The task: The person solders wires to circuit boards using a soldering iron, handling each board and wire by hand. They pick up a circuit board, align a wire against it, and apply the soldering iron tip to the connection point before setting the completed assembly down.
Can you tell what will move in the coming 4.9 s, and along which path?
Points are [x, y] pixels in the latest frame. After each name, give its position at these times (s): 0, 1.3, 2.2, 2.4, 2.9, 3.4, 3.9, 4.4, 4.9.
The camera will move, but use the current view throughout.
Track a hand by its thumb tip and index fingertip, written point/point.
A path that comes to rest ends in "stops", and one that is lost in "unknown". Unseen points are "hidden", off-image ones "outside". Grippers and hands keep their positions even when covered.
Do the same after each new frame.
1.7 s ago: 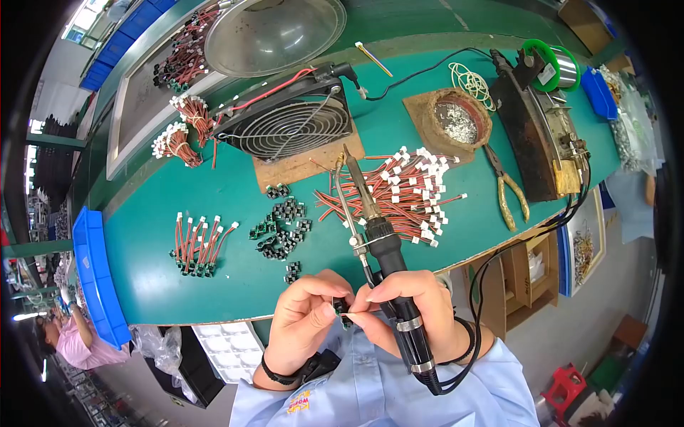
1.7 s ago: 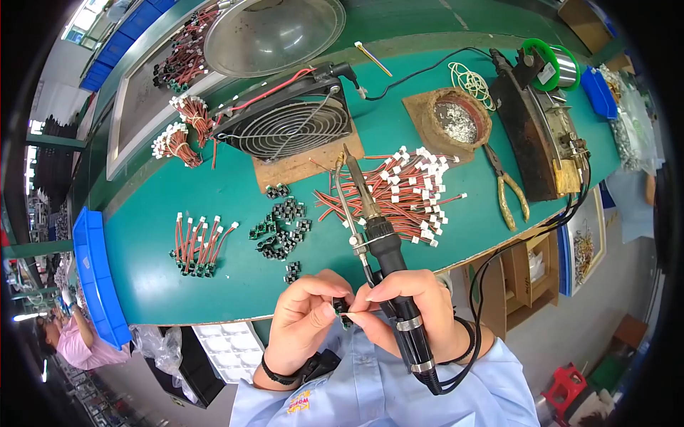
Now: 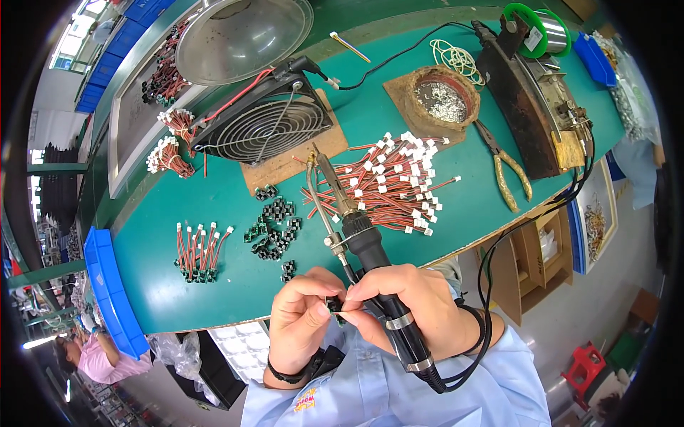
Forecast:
soldering iron: [373, 259] [368, 261] [439, 228] [456, 263] [407, 305] [409, 307] [409, 306] [409, 306] [459, 273]
small green circuit board: [335, 309] [338, 306] [331, 291] [318, 269] [317, 256] stops
red-black wire with white plug: [348, 310] [355, 308] [374, 260] [344, 237] [332, 228] [332, 228] [333, 229] [333, 229] [326, 231]
left hand: [324, 310]/[328, 293] [328, 308]/[334, 290] [323, 291]/[316, 282] [306, 267]/[301, 266] [312, 257]/[302, 255] unknown
right hand: [347, 313]/[359, 287] [354, 312]/[359, 288] [387, 299]/[415, 240] [454, 340]/[489, 247] [406, 330]/[402, 310] [408, 330]/[402, 309] unknown

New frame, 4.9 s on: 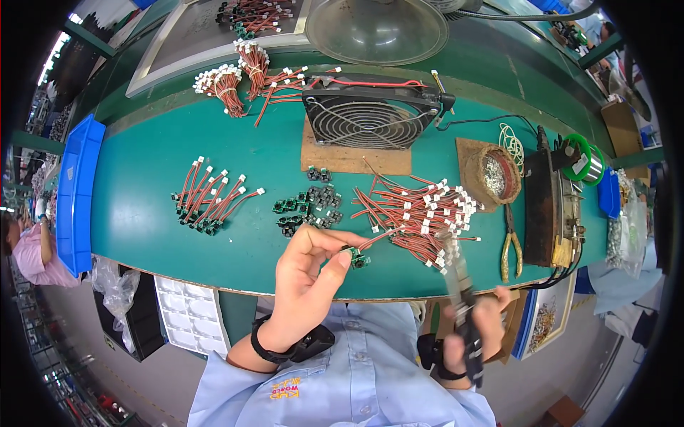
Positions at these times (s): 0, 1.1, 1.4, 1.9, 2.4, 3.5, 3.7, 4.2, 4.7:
soldering iron: [465, 310] [484, 245] [457, 257] [430, 271] [456, 265] [432, 272] [442, 270] [441, 270] [436, 269]
small green circuit board: [356, 257] [324, 263] [361, 272] [383, 295] [368, 289] [371, 294] [366, 288] [381, 301] [384, 301]
red-black wire with white plug: [379, 237] [350, 234] [395, 254] [395, 285] [402, 274] [392, 290] [388, 269] [398, 268] hidden
red-black wire with white plug: hidden [449, 240] [420, 281] [402, 298] [421, 300] [408, 316] [411, 310] stops
left hand: [349, 255]/[340, 250] [314, 261]/[312, 251] [353, 274]/[355, 256] [375, 299]/[383, 290] [367, 295]/[372, 278] [360, 288]/[378, 279] [362, 290]/[364, 270] [375, 310]/[377, 299] [381, 313]/[379, 300]
right hand: [446, 337]/[473, 310] [454, 242]/[471, 235] [409, 284]/[447, 266] [393, 298]/[411, 287] [408, 301]/[449, 275] [388, 315]/[429, 288] [393, 310]/[434, 282] [392, 310]/[433, 282] [388, 309]/[427, 279]

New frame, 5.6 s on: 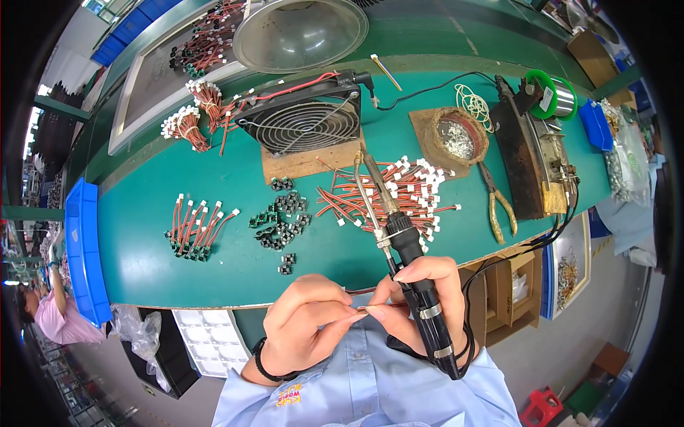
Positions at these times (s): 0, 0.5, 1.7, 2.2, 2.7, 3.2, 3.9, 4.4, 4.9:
soldering iron: [410, 256] [439, 253] [467, 241] [429, 270] [388, 277] [397, 263] [376, 263] stops
small green circuit board: [375, 292] [385, 292] hidden [393, 298] [352, 298] [331, 292] stops
red-black wire with white plug: hidden hidden hidden [377, 287] [365, 283] [352, 290] [344, 292] stops
red-black wire with white plug: [383, 306] [409, 300] [437, 278] [416, 314] [374, 320] [375, 308] [364, 312] stops
left hand: [359, 313]/[344, 310] [351, 318]/[333, 304] [373, 298]/[374, 292] [352, 272]/[375, 270] [345, 303]/[350, 279] [321, 290]/[331, 273] stops
right hand: [368, 310]/[402, 271] [394, 303]/[432, 272] [425, 280]/[459, 250] [389, 329]/[425, 287] [356, 327]/[373, 300] [362, 306]/[384, 279] [352, 311]/[359, 283] stops

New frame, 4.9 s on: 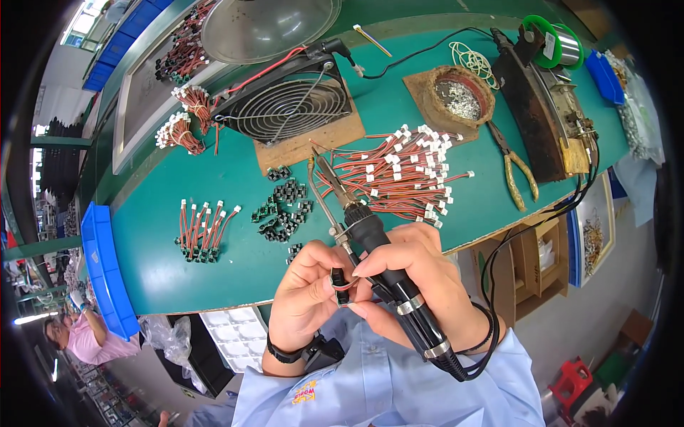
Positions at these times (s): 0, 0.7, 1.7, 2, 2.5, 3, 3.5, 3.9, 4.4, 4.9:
soldering iron: [379, 251] [382, 250] [383, 251] [382, 251] [382, 252] [384, 253] [388, 248] [405, 235] [469, 240] [418, 294]
small green circuit board: [340, 286] [344, 286] [346, 286] [346, 286] [346, 286] [346, 286] [350, 284] [351, 279] [316, 236] [315, 230]
red-black wire with white plug: [351, 284] [354, 284] [357, 285] [356, 285] [356, 283] [357, 284] [364, 280] [371, 247] [315, 213] [309, 208]
red-black wire with white plug: [375, 302] [381, 300] [383, 297] [383, 297] [384, 296] [385, 297] [388, 294] [394, 283] [358, 216] [348, 203]
left hand: [322, 281]/[334, 264] [328, 280]/[337, 264] [333, 283]/[339, 265] [333, 283]/[339, 265] [333, 282]/[337, 264] [333, 283]/[337, 262] [337, 281]/[347, 265] [345, 283]/[347, 269] [314, 241]/[314, 233] [315, 233]/[308, 229]
right hand: [364, 299]/[363, 268] [370, 301]/[364, 267] [373, 300]/[370, 264] [374, 300]/[369, 262] [373, 301]/[366, 261] [374, 297]/[375, 262] [377, 296]/[372, 260] [383, 289]/[386, 251] [438, 306]/[480, 233] [411, 322]/[418, 296]

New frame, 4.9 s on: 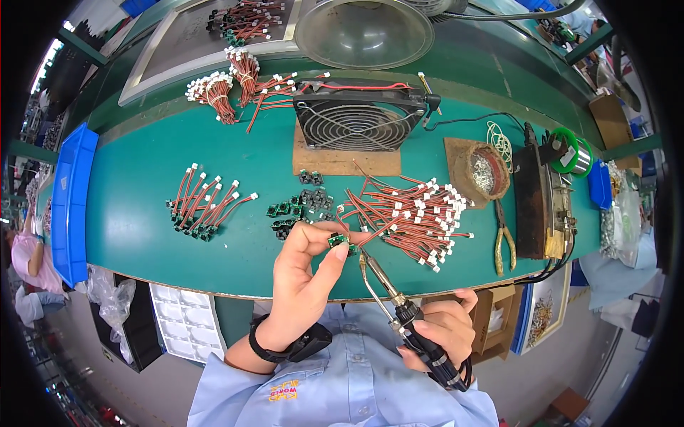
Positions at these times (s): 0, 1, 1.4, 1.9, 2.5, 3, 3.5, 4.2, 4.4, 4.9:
soldering iron: [410, 322] [412, 323] [412, 326] [492, 287] [419, 333] [417, 331] [489, 274] [441, 249] [413, 240] [456, 249]
small green circuit board: [343, 244] [347, 248] [348, 249] [342, 255] [344, 252] [346, 254] [345, 257] [207, 241] [208, 233] [213, 230]
red-black wire with white plug: [344, 223] [349, 227] [350, 228] [354, 232] [350, 230] [349, 231] [353, 234] [228, 221] [228, 205] [230, 203]
red-black wire with white plug: [382, 231] [386, 234] [388, 236] [394, 248] [391, 241] [391, 243] [395, 249] [240, 232] [240, 216] [242, 215]
small green circuit board: [302, 255] [302, 255] [302, 255] [302, 255] [302, 255] [302, 255] [302, 255] [302, 255] [302, 255] [320, 265]
left hand: [342, 247]/[337, 242] [348, 252]/[339, 250] [347, 251]/[340, 249] [339, 255]/[338, 251] [341, 254]/[343, 246] [342, 257]/[344, 248] [344, 257]/[346, 251] [204, 240]/[205, 236] [207, 235]/[202, 230] [315, 275]/[313, 254]
right hand: [396, 345]/[413, 324] [398, 344]/[411, 326] [397, 348]/[411, 330] [476, 290]/[501, 271] [403, 362]/[421, 341] [404, 363]/[423, 336] [471, 264]/[498, 250] [419, 254]/[424, 252] [400, 252]/[402, 247] [418, 251]/[442, 250]

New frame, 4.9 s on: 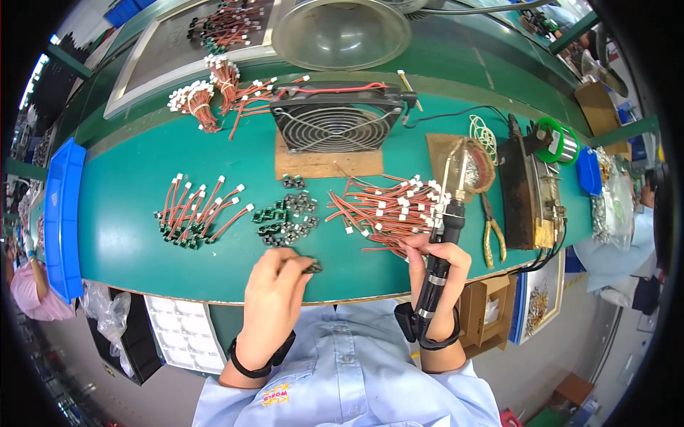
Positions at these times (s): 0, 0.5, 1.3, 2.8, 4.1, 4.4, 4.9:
soldering iron: [446, 246] [414, 271] [389, 287] [424, 265] [401, 273] stops
small green circuit board: [311, 267] hidden hidden [348, 290] [342, 307] stops
red-black wire with white plug: [389, 249] [387, 295] [364, 307] [393, 299] [364, 313] stops
left hand: [307, 277]/[303, 256] [360, 304]/[369, 292] [352, 311]/[354, 304] [352, 299]/[344, 281] [332, 303]/[345, 286] stops
right hand: [408, 249]/[431, 247] [383, 299]/[401, 284] [377, 316]/[373, 301] [384, 302]/[417, 277] [354, 314]/[392, 296] [355, 313]/[389, 293] [356, 313]/[390, 290]

